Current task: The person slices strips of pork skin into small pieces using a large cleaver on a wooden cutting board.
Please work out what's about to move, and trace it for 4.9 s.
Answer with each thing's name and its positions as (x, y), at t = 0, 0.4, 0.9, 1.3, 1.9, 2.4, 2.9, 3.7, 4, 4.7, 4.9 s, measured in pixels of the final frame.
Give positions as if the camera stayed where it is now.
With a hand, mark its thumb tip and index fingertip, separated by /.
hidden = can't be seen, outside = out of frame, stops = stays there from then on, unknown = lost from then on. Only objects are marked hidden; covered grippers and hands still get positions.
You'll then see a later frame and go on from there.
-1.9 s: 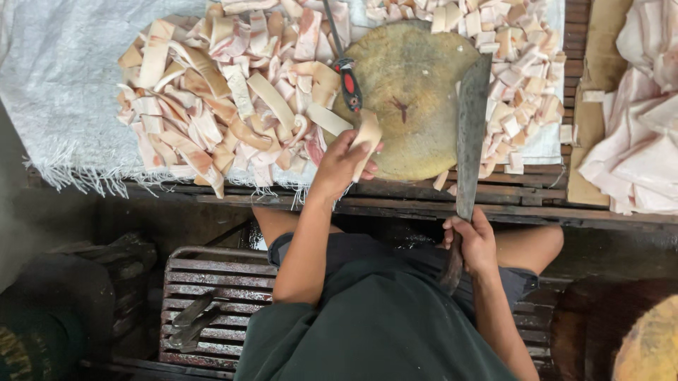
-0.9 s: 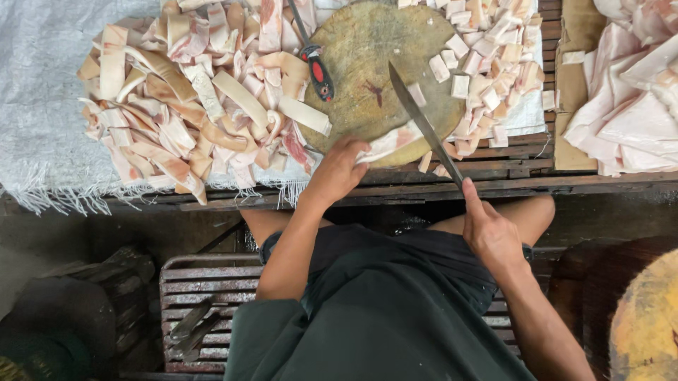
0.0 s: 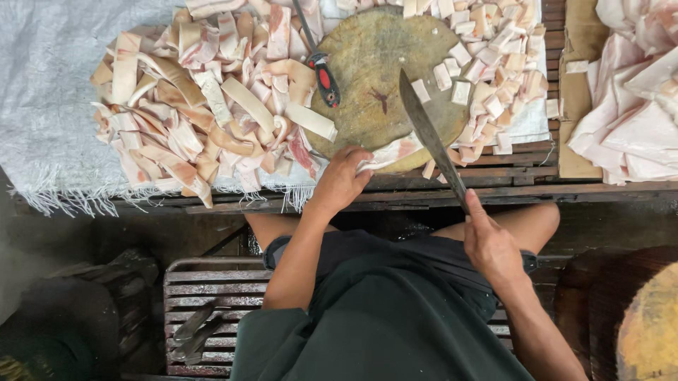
large cleaver: (440, 153) (435, 138) (422, 137) (481, 117) (421, 129) (417, 134) (411, 148) (479, 89) (495, 102) (453, 148) (457, 146)
short pale pork skin strip: (311, 122) (311, 122) (311, 122) (311, 122) (311, 122) (311, 122) (311, 122) (312, 125) (314, 126) (343, 129) (395, 132)
left hand: (370, 169)/(370, 153) (375, 167)/(374, 152) (381, 164)/(379, 149) (382, 163)/(381, 150) (386, 163)/(382, 142) (383, 162)/(379, 149) (383, 162)/(377, 149) (287, 130)/(300, 107) (292, 132)/(301, 110) (345, 142)/(337, 123) (385, 148)/(387, 132)
right hand: (470, 217)/(476, 187) (468, 216)/(476, 186) (454, 215)/(460, 186) (470, 217)/(492, 191) (449, 216)/(459, 187) (446, 215)/(454, 188) (448, 233)/(455, 202) (508, 144)/(508, 114) (506, 164)/(517, 131) (458, 199)/(469, 167) (463, 203)/(474, 170)

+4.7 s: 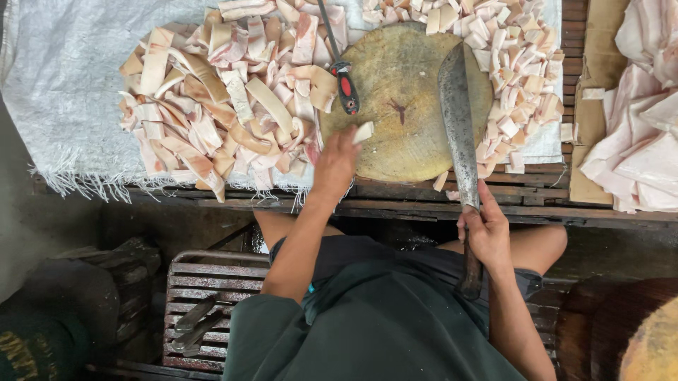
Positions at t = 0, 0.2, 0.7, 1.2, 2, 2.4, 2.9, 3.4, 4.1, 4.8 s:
large cleaver: (464, 159) (468, 157) (482, 128) (474, 141) (422, 168) (416, 169) (423, 196) (486, 119) (491, 144) (440, 166)
honing steel with red and black handle: (337, 57) (337, 57) (337, 57) (337, 57) (337, 57) (337, 57) (326, 58) (286, 48) stops
short pale pork skin strip: (358, 134) (409, 140) (415, 143) (411, 148) (402, 157) (399, 158) (435, 148) hidden hidden hidden
thick fatty pork skin strip: (319, 80) (319, 80) (319, 80) (319, 80) (319, 80) (319, 80) (319, 80) (313, 80) (389, 61) (372, 124)
left hand: (360, 147)/(353, 128) (398, 154)/(401, 139) (406, 160)/(407, 141) (400, 162)/(398, 147) (400, 167)/(395, 151) (398, 169)/(390, 153) (351, 106)/(334, 80) (341, 108)/(326, 77) (379, 89)/(372, 78) (378, 129)/(372, 127)
right hand: (466, 209)/(479, 178) (471, 212)/(484, 181) (486, 217)/(505, 191) (486, 231)/(501, 202) (454, 230)/(454, 199) (451, 243)/(452, 209) (462, 257)/(460, 225) (499, 177)/(507, 150) (486, 207)/(504, 177) (451, 214)/(461, 183)

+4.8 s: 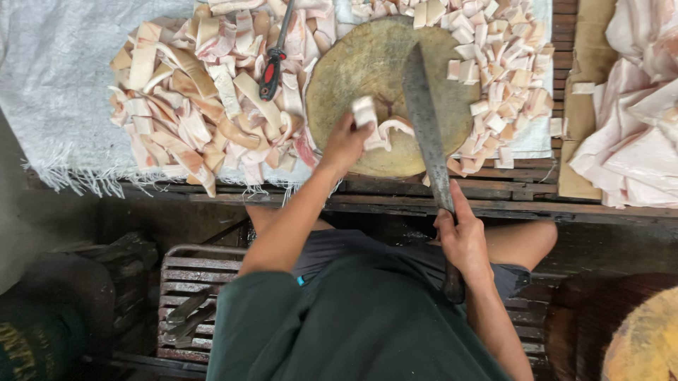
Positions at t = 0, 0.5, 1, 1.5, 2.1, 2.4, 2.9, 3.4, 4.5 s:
large cleaver: (434, 164) (380, 159) (356, 140) (457, 147) (462, 131) (465, 148) (444, 151) (437, 153) (412, 158)
thick fatty pork skin strip: (368, 120) (347, 134) (385, 167) (403, 147) (403, 144) (400, 149) (394, 150) (400, 146) (394, 149)
pink streaked pork fat strip: hidden (363, 118) (363, 118) (452, 90) (448, 87) stops
left hand: (374, 125)/(368, 122) (355, 142)/(346, 144) (381, 175)/(374, 169) (397, 151)/(402, 130) (379, 166)/(382, 136) (385, 164)/(384, 138) (385, 160)/(384, 136) (389, 156)/(387, 138) (383, 167)/(380, 156)
right hand: (444, 212)/(454, 181) (408, 212)/(406, 180) (390, 198)/(389, 178) (465, 196)/(475, 168) (471, 219)/(482, 192) (480, 229)/(492, 197) (464, 226)/(473, 193) (457, 224)/(465, 188) (439, 225)/(440, 194)

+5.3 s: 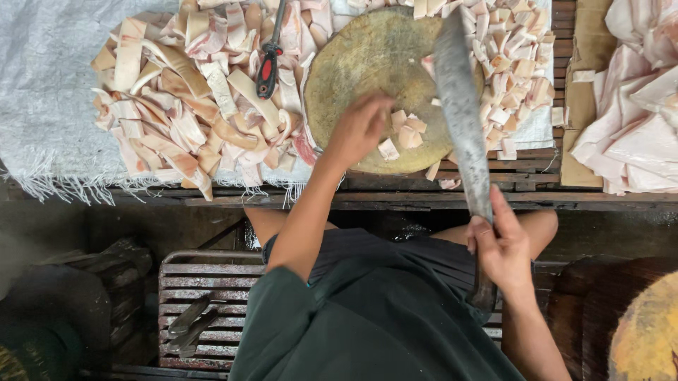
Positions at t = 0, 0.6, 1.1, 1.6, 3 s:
large cleaver: (471, 148) (488, 153) (423, 199) (456, 142) (415, 159)
pink streaked pork fat strip: (436, 76) (446, 84) (355, 70) (397, 144) (395, 150)
left hand: (385, 118)/(391, 105) (435, 81)/(445, 71) (361, 66)/(363, 66) (387, 157)/(383, 137) (388, 161)/(385, 137)
right hand: (477, 221)/(491, 184) (486, 216)/(507, 185) (460, 256)/(458, 224) (473, 202)/(482, 171) (446, 231)/(446, 199)

